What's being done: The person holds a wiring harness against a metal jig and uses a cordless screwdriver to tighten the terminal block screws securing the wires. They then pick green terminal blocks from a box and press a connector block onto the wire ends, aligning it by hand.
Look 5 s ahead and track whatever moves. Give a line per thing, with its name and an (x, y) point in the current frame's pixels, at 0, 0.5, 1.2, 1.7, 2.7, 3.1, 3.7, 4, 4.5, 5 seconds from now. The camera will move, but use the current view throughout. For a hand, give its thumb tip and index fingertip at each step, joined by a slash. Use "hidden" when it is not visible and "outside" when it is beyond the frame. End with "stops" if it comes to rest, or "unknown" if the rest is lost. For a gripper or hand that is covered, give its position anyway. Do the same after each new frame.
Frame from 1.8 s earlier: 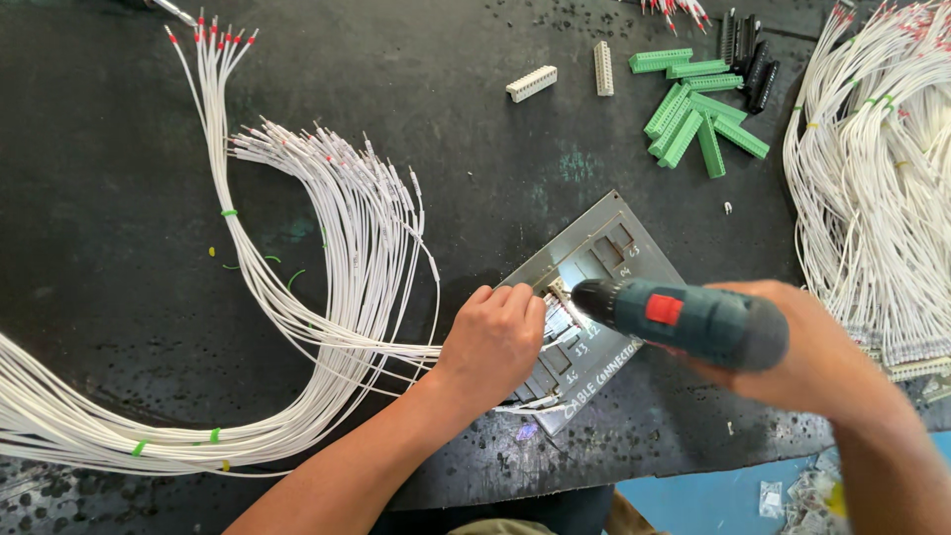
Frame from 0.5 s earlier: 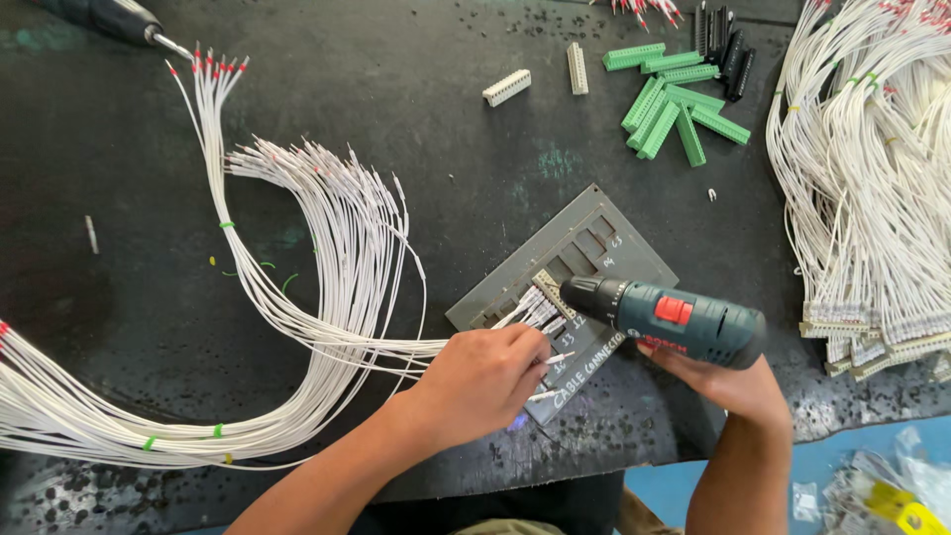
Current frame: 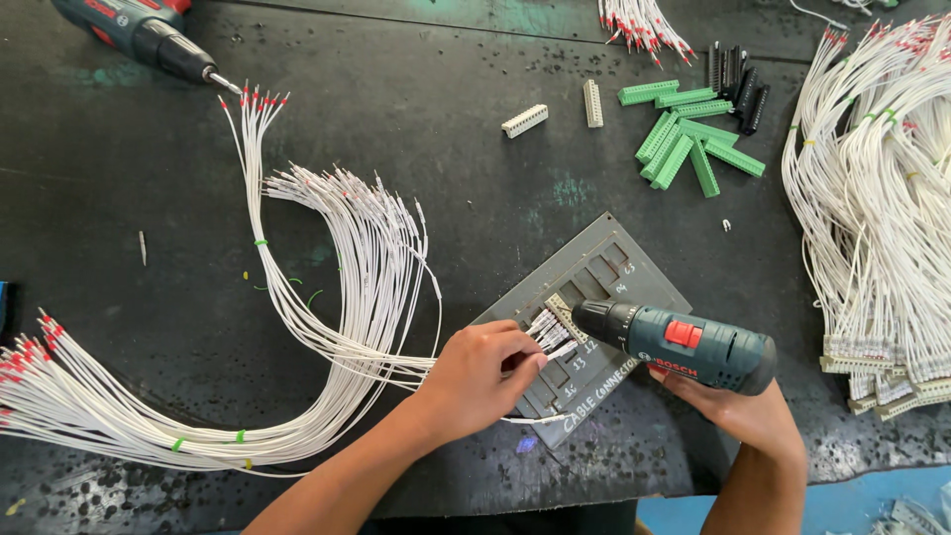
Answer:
teal Bosch cordless screwdriver: (687, 342) (685, 344) (688, 347) (698, 348) (699, 354) (700, 345) (693, 337) (686, 323) (668, 272) (683, 272)
white wiring harness with cream terminal block: (324, 342) (322, 344) (322, 343) (326, 344) (329, 341) (331, 342) (333, 340) (346, 339) (379, 332) (387, 314)
left hand: (541, 363)/(533, 363) (524, 346)/(516, 348) (514, 329)/(506, 332) (522, 327)/(513, 329) (528, 332)/(539, 321) (542, 342)/(573, 313) (547, 341)/(573, 316) (554, 340)/(573, 321) (564, 329)/(580, 310) (558, 304)/(576, 284)
right hand: (663, 379)/(665, 354) (661, 380)/(665, 353) (665, 382)/(666, 358) (671, 383)/(675, 358) (669, 389)/(673, 364) (674, 387)/(675, 364) (670, 377)/(672, 356) (677, 368)/(672, 338) (666, 318)/(657, 291) (637, 285)/(638, 272)

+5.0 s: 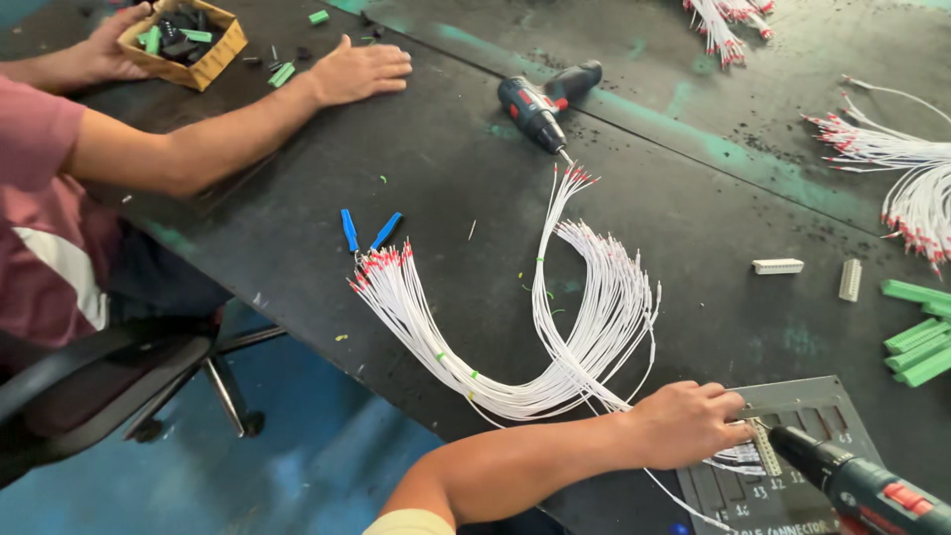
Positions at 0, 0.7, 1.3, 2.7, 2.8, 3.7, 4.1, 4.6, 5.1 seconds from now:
teal Bosch cordless screwdriver: (880, 496) outside (856, 500) (802, 458) (803, 458) (832, 495) (840, 497) (854, 501) (841, 491)
white wiring harness with cream terminal block: (565, 360) (538, 356) (564, 366) (588, 381) stops
bundle of white wires with red tips and green tie: (514, 389) (514, 389) (514, 389) (504, 375) (504, 368) (486, 373) (500, 378) (514, 356) (510, 367)
left hand: (723, 438)/(751, 430) outside/(676, 512) (735, 487)/(743, 473) (438, 344)/(441, 340) (431, 345)/(441, 335) (402, 337)/(407, 329) (415, 354)/(418, 338) (435, 282)/(436, 281) (433, 297)/(439, 289)
right hand: (809, 480)/(816, 467) outside (803, 512)/(805, 490) (761, 489)/(763, 469) (762, 489)/(764, 471) (798, 525)/(813, 506) (804, 526)/(805, 499) (815, 534)/(819, 504) (804, 525)/(798, 495)

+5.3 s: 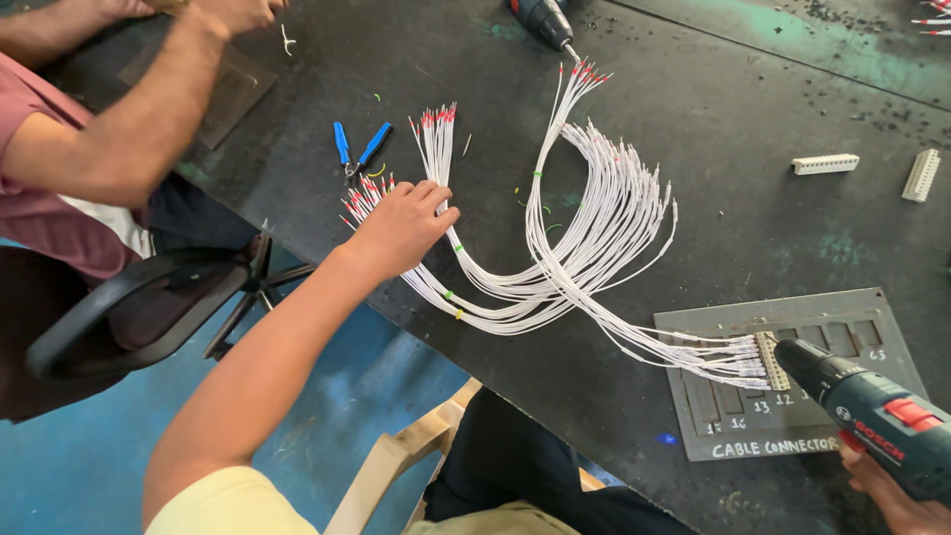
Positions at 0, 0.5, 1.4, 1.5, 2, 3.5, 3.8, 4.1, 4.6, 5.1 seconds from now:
teal Bosch cordless screwdriver: (887, 419) (873, 411) (870, 437) (865, 442) (854, 447) (867, 462) (922, 513) outside (911, 503) (879, 430)
white wiring harness with cream terminal block: (576, 296) (576, 296) (546, 268) (544, 267) (540, 263) stops
left hand: (427, 237)/(451, 219) (457, 316)/(456, 298) (713, 390)/(714, 380) (723, 388)/(714, 377) (701, 392)/(692, 382) (703, 402)/(694, 398) (711, 400)/(701, 396) stops
right hand: (835, 448)/(840, 420) (824, 435)/(836, 412) (816, 464)/(834, 447) (811, 471)/(830, 454) (801, 481)/(817, 465) (811, 496)/(825, 477) outside/(854, 519) outside outside/(866, 519) (891, 516)/(913, 477)

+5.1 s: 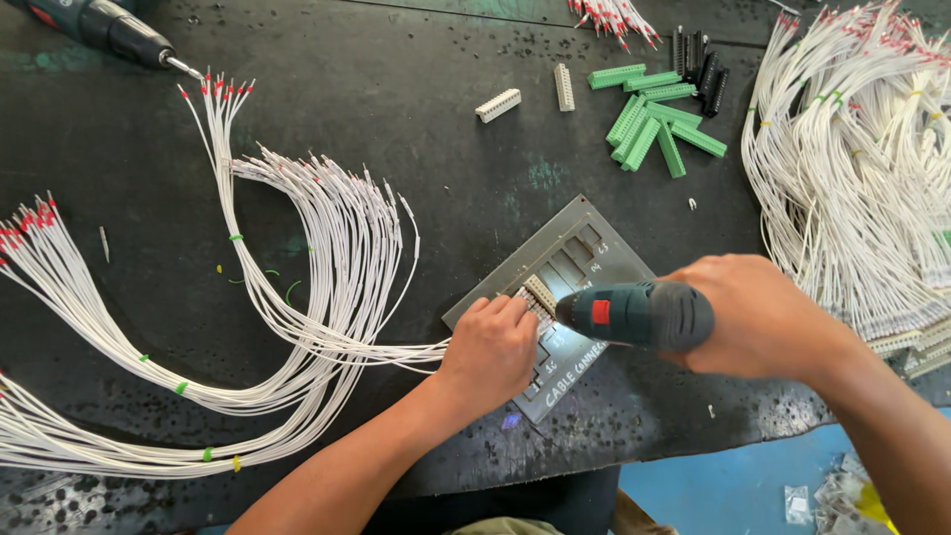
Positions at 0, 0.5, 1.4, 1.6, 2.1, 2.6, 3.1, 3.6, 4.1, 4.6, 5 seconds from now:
teal Bosch cordless screwdriver: (636, 315) (648, 360) (689, 321) stops
white wiring harness with cream terminal block: (302, 334) (306, 306) (330, 334) (343, 372) (356, 404) (366, 430) (303, 418) (294, 417) (309, 420) (334, 421) (329, 448)
left hand: (528, 339)/(522, 341) (520, 309)/(497, 289) (528, 401)/(523, 374) (533, 437)/(516, 422) unknown
right hand: (665, 355)/(663, 318) (659, 376)/(644, 334) (561, 385)/(564, 371) (560, 426)/(560, 403) unknown

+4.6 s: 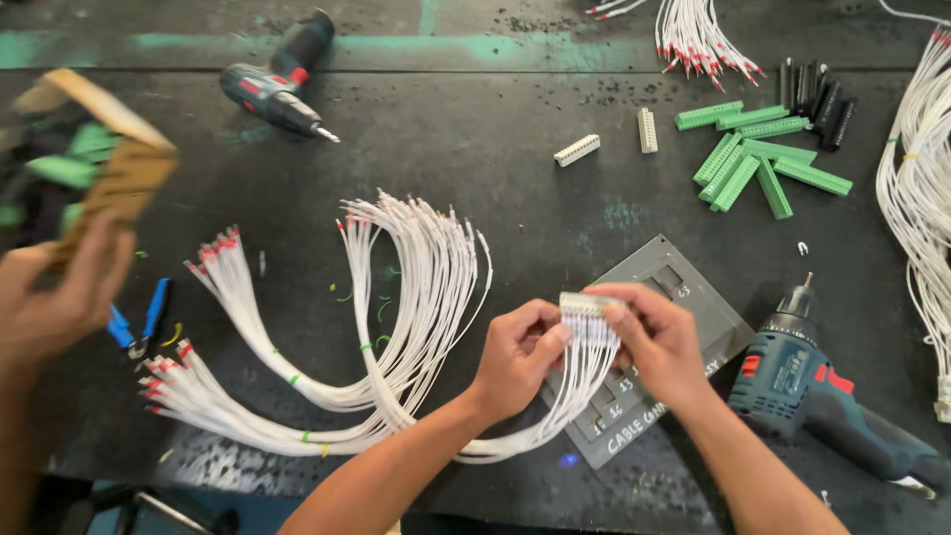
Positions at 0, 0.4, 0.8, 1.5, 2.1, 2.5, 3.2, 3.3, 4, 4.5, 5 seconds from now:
white wiring harness with cream terminal block: (413, 431) (406, 454) (406, 454) (401, 448) (389, 434) (402, 428) (440, 429) (448, 431) (470, 403) (464, 413) (474, 415)
handful of green terminal blocks: (752, 168) (752, 168) (752, 168) (752, 168) (752, 168) (752, 168) (771, 164) (776, 158) (784, 154) (790, 151) (683, 134)
left hand: (575, 338)/(577, 341) (567, 369)/(561, 380) (568, 368)/(563, 377) (570, 371)/(569, 376) (558, 365)/(548, 376) (573, 352)/(564, 364) (613, 347)/(603, 357) (621, 346)/(611, 356) (646, 335)/(637, 338) (641, 343)/(634, 343) (649, 345)/(641, 348)
right hand: (608, 309)/(591, 296) (627, 344)/(596, 335) (632, 335)/(598, 329) (629, 332)/(595, 324) (605, 328)/(575, 322) (638, 292)/(647, 258) (727, 183)/(818, 131) (750, 175)/(827, 133) unknown

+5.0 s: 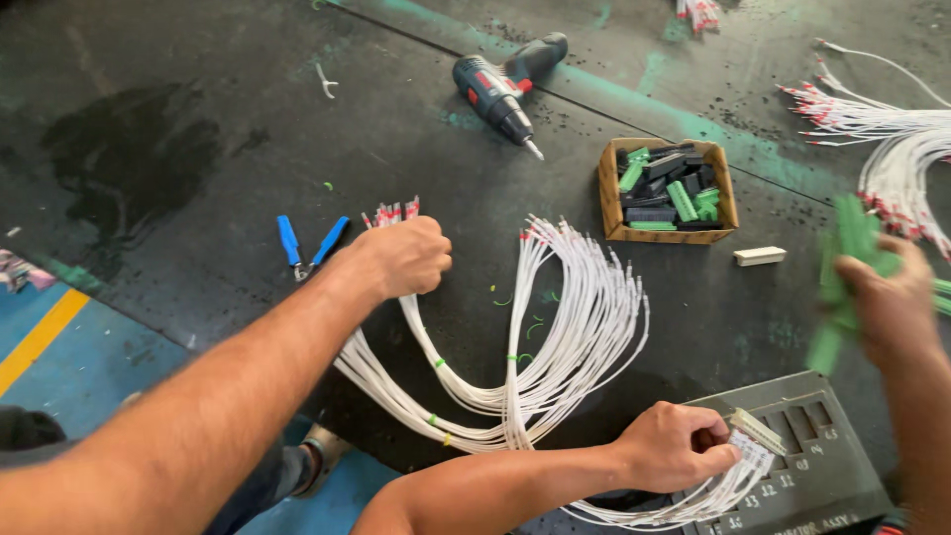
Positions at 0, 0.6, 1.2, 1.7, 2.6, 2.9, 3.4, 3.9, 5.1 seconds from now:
white wiring harness with cream terminal block: (523, 446) (529, 453) (516, 374) (516, 456) (511, 457) (512, 457) (517, 459) (517, 459) (487, 443)
handful of green terminal blocks: (853, 275) (707, 136) (667, 172) (667, 182) stops
long green terminal block: hidden hidden hidden (662, 157) (671, 152) (654, 197) (656, 259) (670, 210) (647, 211)
left hand: (733, 454)/(716, 451) (741, 462)/(725, 460) (688, 468)/(671, 458) (731, 465)/(713, 462) (728, 472)/(710, 469) (732, 474)/(714, 470) (739, 475)/(720, 472) (740, 476)/(719, 472) (708, 474)/(690, 472)
right hand: (834, 255)/(862, 229) (701, 160)/(727, 127) (665, 202)/(685, 137) (673, 157)/(678, 129) (674, 162)/(676, 149) (674, 204)/(674, 189) (669, 269)/(676, 247) (676, 241)/(678, 213) (873, 241)/(872, 191)

